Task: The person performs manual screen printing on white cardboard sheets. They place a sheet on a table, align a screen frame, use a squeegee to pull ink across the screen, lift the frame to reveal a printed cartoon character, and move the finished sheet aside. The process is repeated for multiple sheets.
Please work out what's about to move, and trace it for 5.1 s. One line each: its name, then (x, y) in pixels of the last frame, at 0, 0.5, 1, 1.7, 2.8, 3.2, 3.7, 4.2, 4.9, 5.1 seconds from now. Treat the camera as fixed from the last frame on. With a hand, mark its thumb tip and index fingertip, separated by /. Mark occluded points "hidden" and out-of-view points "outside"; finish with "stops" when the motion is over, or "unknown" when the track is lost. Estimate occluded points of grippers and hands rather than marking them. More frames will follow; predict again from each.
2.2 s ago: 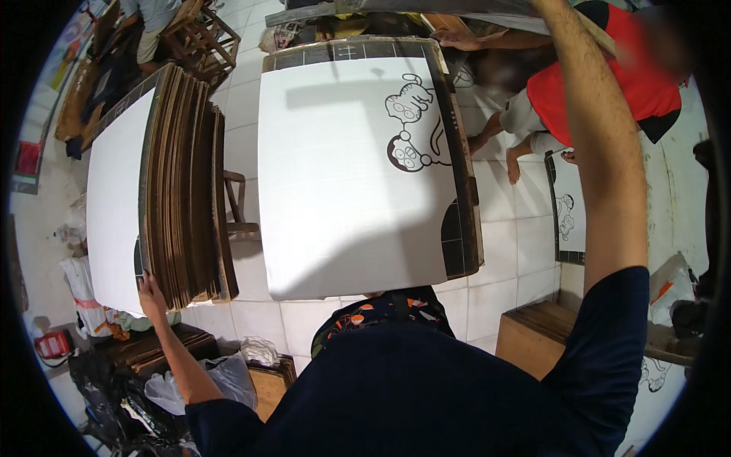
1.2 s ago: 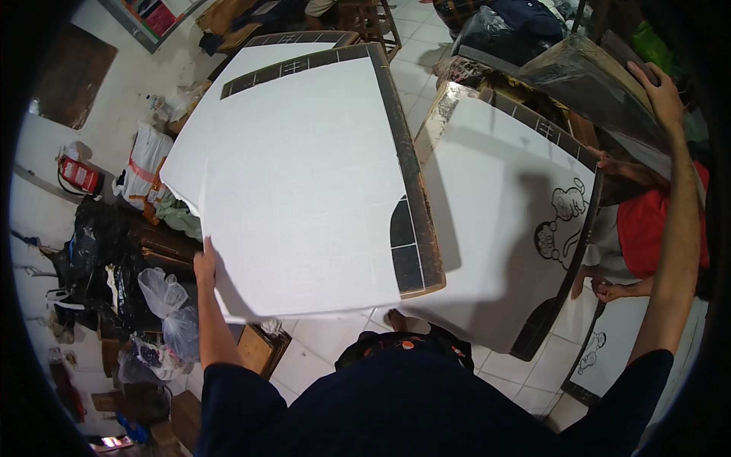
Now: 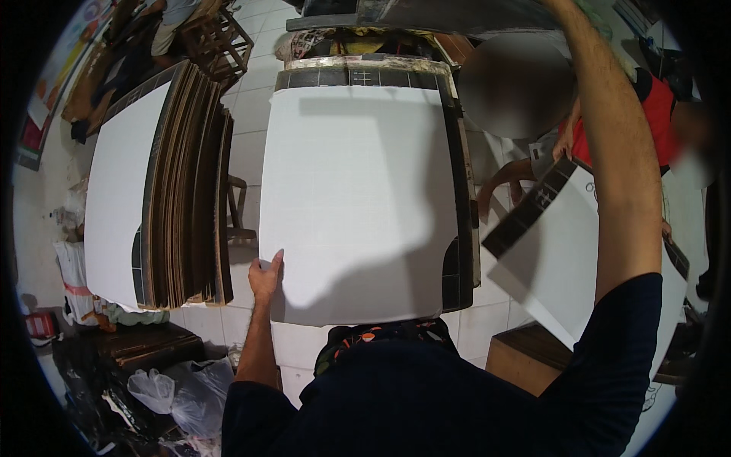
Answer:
wooden screen printing frame: (457, 14) (460, 14) (478, 30) (454, 145) (441, 156) (439, 157) (443, 155) (446, 154) (441, 152) (440, 152)
ink-stained squeegee: hidden hidden hidden (442, 193) (422, 129) (420, 121) (427, 209) (432, 191) (417, 94) (417, 95)
left hand: (279, 253)/(261, 260) (281, 247)/(259, 256) (282, 243)/(256, 249) (364, 206)/(386, 208) (405, 244)/(355, 212) (403, 241)/(355, 207) (389, 235)/(356, 198) (380, 231)/(353, 196) (376, 240)/(353, 203) (377, 240)/(353, 204)
right hand: outside outside outside (421, 201)/(438, 184) (417, 132)/(417, 122) (417, 125)/(414, 113) (429, 223)/(424, 202) (432, 191)/(428, 182) (416, 98)/(415, 89) (416, 103)/(414, 91)

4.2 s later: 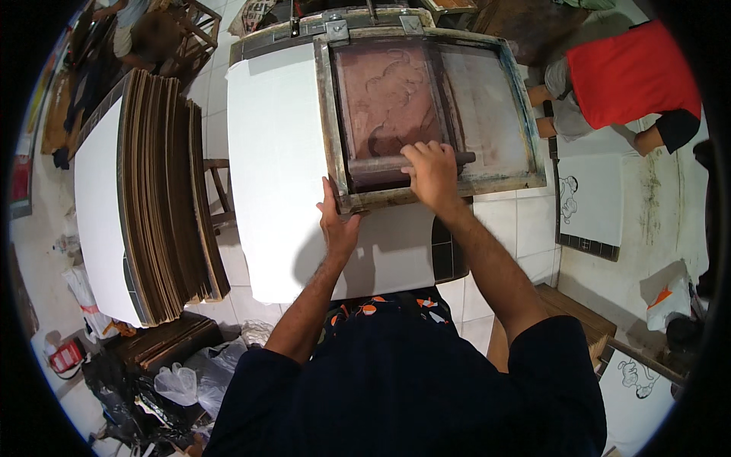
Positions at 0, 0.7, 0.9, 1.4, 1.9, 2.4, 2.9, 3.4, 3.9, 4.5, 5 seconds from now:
wooden screen printing frame: (427, 118) (422, 114) (421, 114) (420, 113) (428, 115) (483, 11) outside outside outside outside outside
ink-stained squeegee: (411, 166) (388, 49) (387, 50) (388, 49) (414, 191) hidden hidden hidden hidden hidden hidden
white sheet on cardboard: (101, 206) (101, 206) (101, 206) (101, 206) (101, 206) (101, 206) (101, 210) (102, 217) (173, 233) (228, 220) (341, 177)
left hand: (358, 212)/(322, 178) (354, 222)/(323, 187) (355, 222)/(323, 188) (355, 222)/(323, 189) (363, 213)/(329, 177) (289, 85)/(202, 41) (145, 298)/(141, 292) (143, 312)/(136, 283) (147, 314)/(131, 316) (186, 332)/(202, 342) (249, 257)/(247, 265)
right hand: (411, 164)/(405, 155) (387, 54)/(385, 43) (388, 58)/(384, 46) (387, 55)/(381, 44) (416, 203)/(410, 184) outside unknown

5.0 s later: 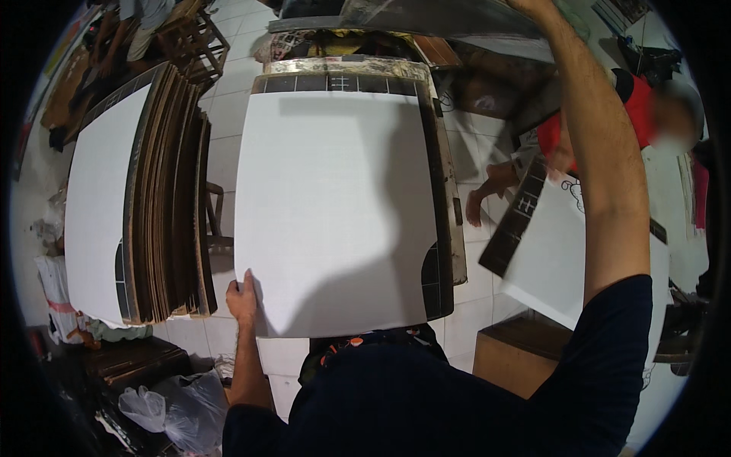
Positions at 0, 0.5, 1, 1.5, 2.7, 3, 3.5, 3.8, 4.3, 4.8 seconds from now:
wooden screen printing frame: (445, 21) (441, 19) (434, 30) (443, 19) (423, 152) (419, 154) (417, 157) (416, 158) (423, 154) (427, 154)
ink-stained squeegee: hidden hidden hidden hidden (413, 191) (398, 104) (398, 101) (397, 104) (413, 211) (419, 187)
white sheet on cardboard: (340, 208) (343, 203) (345, 196) (346, 188) (335, 196) stops
left hand: (248, 272)/(241, 283) (269, 271)/(246, 280) (265, 258)/(237, 265) (271, 239)/(241, 236) (372, 244)/(340, 209) (371, 247)/(340, 213) (371, 253)/(338, 216) (372, 250)/(339, 214) (367, 239)/(341, 207) (371, 232)/(339, 198)
right hand: outside outside outside outside (403, 195)/(407, 186) (391, 110)/(394, 100) (395, 105)/(393, 96) (395, 108)/(392, 97) (417, 223)/(410, 206) (415, 189)/(414, 178)

